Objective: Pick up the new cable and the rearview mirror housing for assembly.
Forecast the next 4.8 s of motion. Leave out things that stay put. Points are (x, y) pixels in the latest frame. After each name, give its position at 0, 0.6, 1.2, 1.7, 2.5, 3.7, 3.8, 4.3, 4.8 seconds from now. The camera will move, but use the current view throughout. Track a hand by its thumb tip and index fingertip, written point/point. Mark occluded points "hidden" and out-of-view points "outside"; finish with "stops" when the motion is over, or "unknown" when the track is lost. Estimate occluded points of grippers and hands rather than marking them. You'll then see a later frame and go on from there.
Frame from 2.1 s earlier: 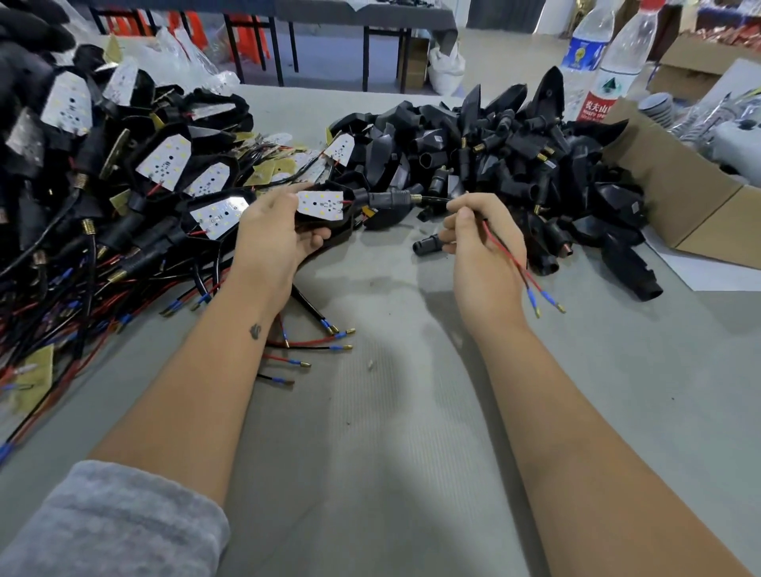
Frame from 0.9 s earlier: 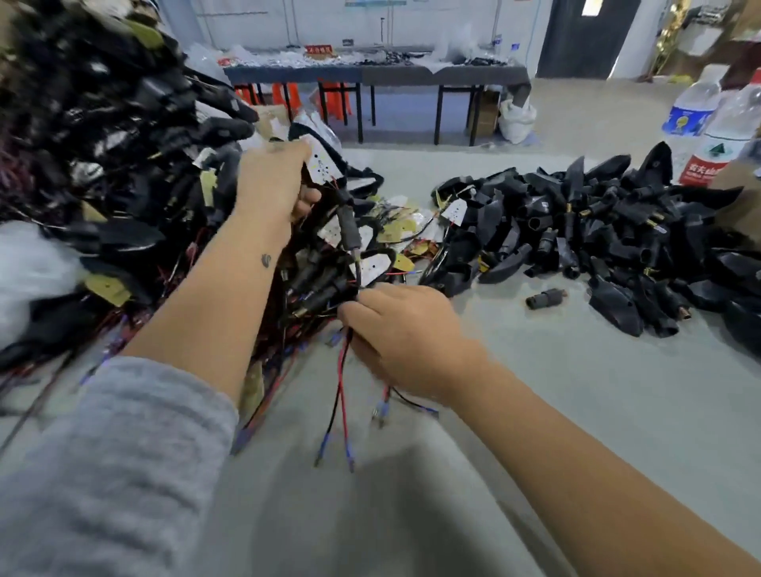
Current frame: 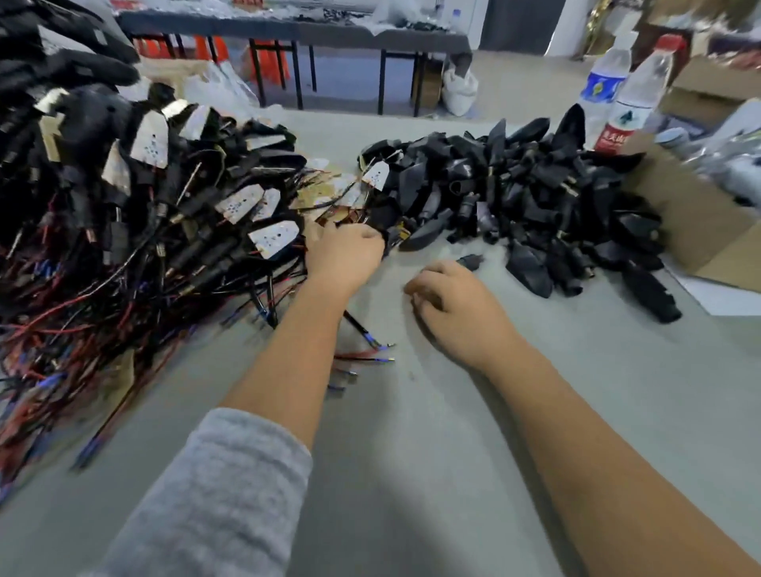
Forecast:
black cable with white LED board: (351, 193) (378, 198) (526, 248) (523, 248) (618, 244) (601, 274) (608, 278) (586, 271) (613, 271)
black pointed mirror housing: hidden hidden hidden hidden (431, 238) (444, 251) (435, 244) (430, 301) (416, 292)
left hand: (372, 240)/(392, 242) (341, 226)/(349, 230) (473, 254)/(489, 246) (444, 260)/(442, 275) (444, 268)/(443, 274) (447, 263)/(454, 241) (429, 254)/(445, 233) (445, 253)/(450, 261) (405, 282)/(443, 251)
right hand: (419, 293)/(406, 289) (423, 288)/(416, 292) (489, 246)/(480, 239) (519, 237)/(503, 240) (539, 228)/(519, 241) (532, 227)/(493, 233) (539, 234)/(506, 239) (487, 238)/(477, 250) (489, 250)/(487, 251)

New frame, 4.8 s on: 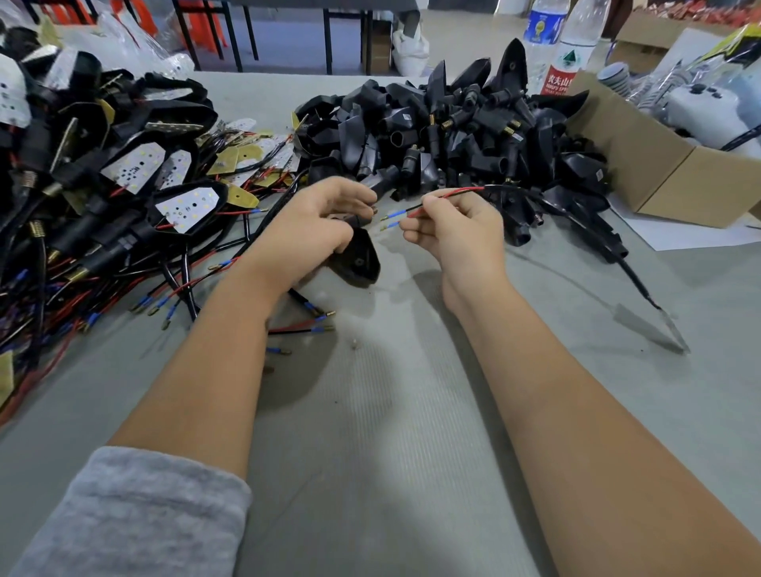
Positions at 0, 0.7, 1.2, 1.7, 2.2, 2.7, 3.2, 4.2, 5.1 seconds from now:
black cable with white LED board: (553, 209) (547, 222) (542, 228) (535, 230) (517, 221) (441, 188) (449, 197) (282, 185) (258, 150)
black pointed mirror housing: (357, 256) (382, 253) (383, 247) (387, 200) (404, 183) (386, 201) (394, 206) (375, 193) (399, 211)
left hand: (339, 245)/(377, 206) (356, 215)/(364, 221) (407, 282)/(390, 202) (384, 236)/(366, 191) (382, 194)/(386, 173) (307, 172)/(336, 173) (339, 182)/(372, 185) (321, 182)/(344, 182) (347, 191)/(370, 197)
right hand: (429, 202)/(425, 202) (420, 202)/(408, 195) (424, 222)/(411, 210) (402, 213)/(396, 215) (394, 196)/(391, 204) (439, 185)/(429, 193) (419, 186)/(410, 200) (432, 205)/(428, 206) (407, 204)/(435, 217)

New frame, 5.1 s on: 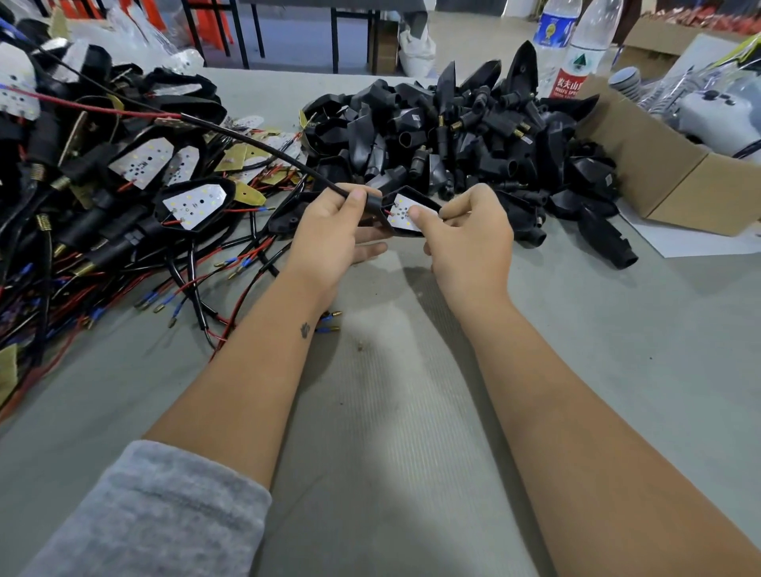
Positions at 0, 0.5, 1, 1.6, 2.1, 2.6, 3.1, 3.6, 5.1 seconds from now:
black cable with white LED board: (268, 148) (266, 140) (430, 178) (388, 203) (328, 216) (322, 280) (328, 300) (326, 297) (325, 304)
black pointed mirror housing: (408, 212) (371, 233) (381, 307) (409, 333) (422, 351) (424, 358) (417, 392) (424, 401) (421, 404)
black cylindrical stem with brass tip: hidden hidden hidden hidden (357, 220) (357, 220) (357, 220) (357, 236) (438, 199)
left hand: (356, 191)/(379, 198) (317, 181)/(354, 194) (416, 234)/(408, 266) (343, 186)/(381, 212) (273, 172)/(302, 182) (299, 178)/(324, 180) (322, 185)/(339, 191) (321, 196)/(338, 197) (377, 209)/(383, 216)
right hand: (416, 205)/(445, 219) (371, 226)/(393, 244) (405, 203)/(399, 228) (387, 222)/(386, 248) (363, 252)/(364, 279) (359, 248)/(360, 259) (367, 240)/(367, 234) (357, 246)/(364, 219) (449, 184)/(437, 195)

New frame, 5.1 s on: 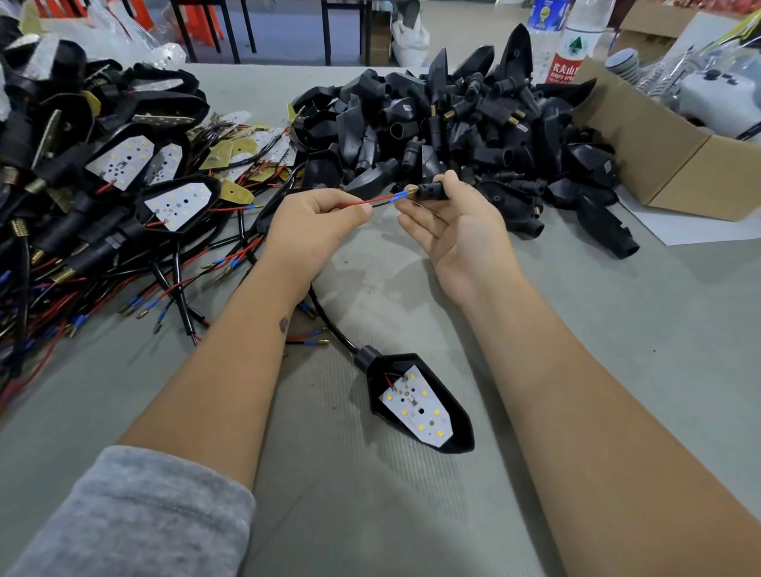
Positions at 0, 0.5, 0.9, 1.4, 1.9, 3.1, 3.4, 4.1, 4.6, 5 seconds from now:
black cable with white LED board: (317, 303) (315, 301) (316, 305) (331, 311) (337, 310) (380, 300) (385, 301) (395, 296) (399, 303) (378, 293)
black pointed mirror housing: (419, 403) (418, 411) (418, 415) (419, 445) (415, 453) (405, 488) (406, 489) (406, 485) (407, 486) (401, 478)
black cylindrical stem with brass tip: (430, 192) (427, 197) (420, 195) (404, 193) (387, 195) (401, 201) (402, 201) (411, 198) (404, 204) (394, 193)
left hand: (368, 204)/(374, 211) (362, 192)/(369, 208) (365, 193)/(368, 206) (369, 192)/(378, 207) (363, 187)/(374, 203) (335, 183)/(344, 182) (344, 181)/(349, 172) (372, 206)/(381, 209) (375, 215)/(380, 222) (357, 192)/(366, 197)
right hand: (441, 175)/(430, 187) (431, 184)/(431, 180) (423, 181)/(424, 178) (398, 194)/(401, 187) (432, 175)/(400, 176) (430, 188)/(424, 182) (430, 192)/(428, 188) (440, 192)/(440, 192) (428, 182)/(428, 180) (423, 189)/(429, 189)

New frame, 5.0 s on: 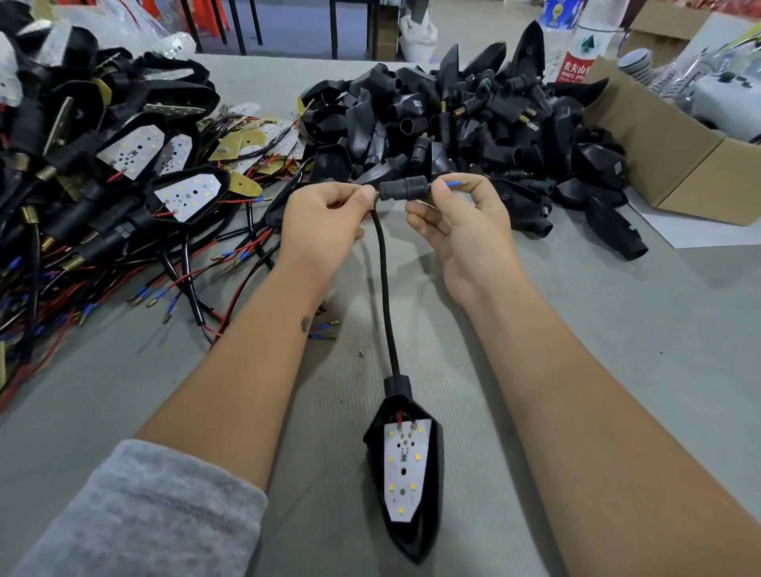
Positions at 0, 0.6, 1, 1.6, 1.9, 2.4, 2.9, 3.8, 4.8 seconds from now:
black cable with white LED board: (385, 289) (392, 293) (395, 292) (396, 294) (400, 294) (398, 294) (396, 293) (394, 297) (406, 299)
black pointed mirror housing: (404, 472) (404, 479) (404, 476) (402, 481) (402, 485) (403, 483) (406, 477) (406, 487) (403, 495)
left hand: (366, 187)/(375, 193) (370, 185)/(390, 209) (360, 195)/(379, 165) (381, 194)/(384, 203) (383, 193)/(388, 199) (369, 190)/(379, 198) (355, 179)/(365, 187) (375, 187)/(380, 198) (384, 197)/(388, 205)
right hand: (433, 186)/(439, 186) (438, 188)/(441, 190) (442, 189)/(446, 189) (441, 188)/(443, 189) (422, 183)/(443, 180) (417, 197)/(427, 182) (429, 191)/(434, 181) (419, 196)/(420, 186) (417, 181)/(424, 183)

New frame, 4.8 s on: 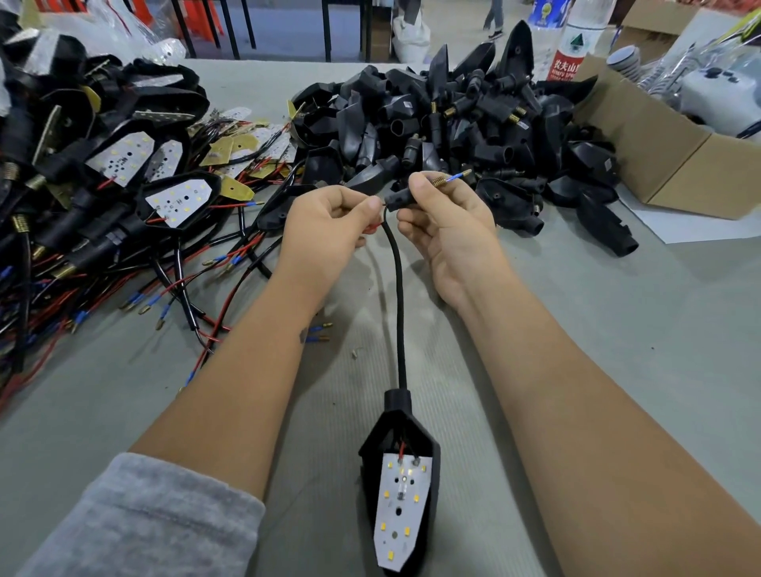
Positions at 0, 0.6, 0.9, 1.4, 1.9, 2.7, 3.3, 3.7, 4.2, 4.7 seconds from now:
black cable with white LED board: (400, 300) (390, 300) (397, 301) (397, 302) (394, 299) (399, 299) (393, 299) (321, 316) stops
black pointed mirror housing: (400, 495) (403, 492) (403, 495) (402, 500) (402, 495) (402, 496) (398, 485) (322, 427) stops
black cylindrical stem with brass tip: (403, 198) (398, 190) (401, 198) (397, 201) (401, 194) (401, 198) (415, 192) (430, 195) (419, 205) (426, 211)
left hand: (375, 199)/(379, 207) (368, 195)/(372, 199) (370, 200)/(376, 206) (371, 206)/(376, 210) (364, 202)/(375, 204) (370, 199)/(381, 209) (400, 215)/(402, 215) (384, 213)/(398, 214) (379, 218)/(401, 209) (386, 235)/(406, 225)
right hand: (408, 182)/(414, 185) (405, 197)/(408, 178) (404, 195)/(415, 194) (403, 198)/(414, 194) (406, 191)/(416, 185) (404, 192)/(414, 191) (422, 178)/(422, 186) (460, 176)/(435, 176) (465, 176)/(444, 174) (472, 178)/(447, 177)

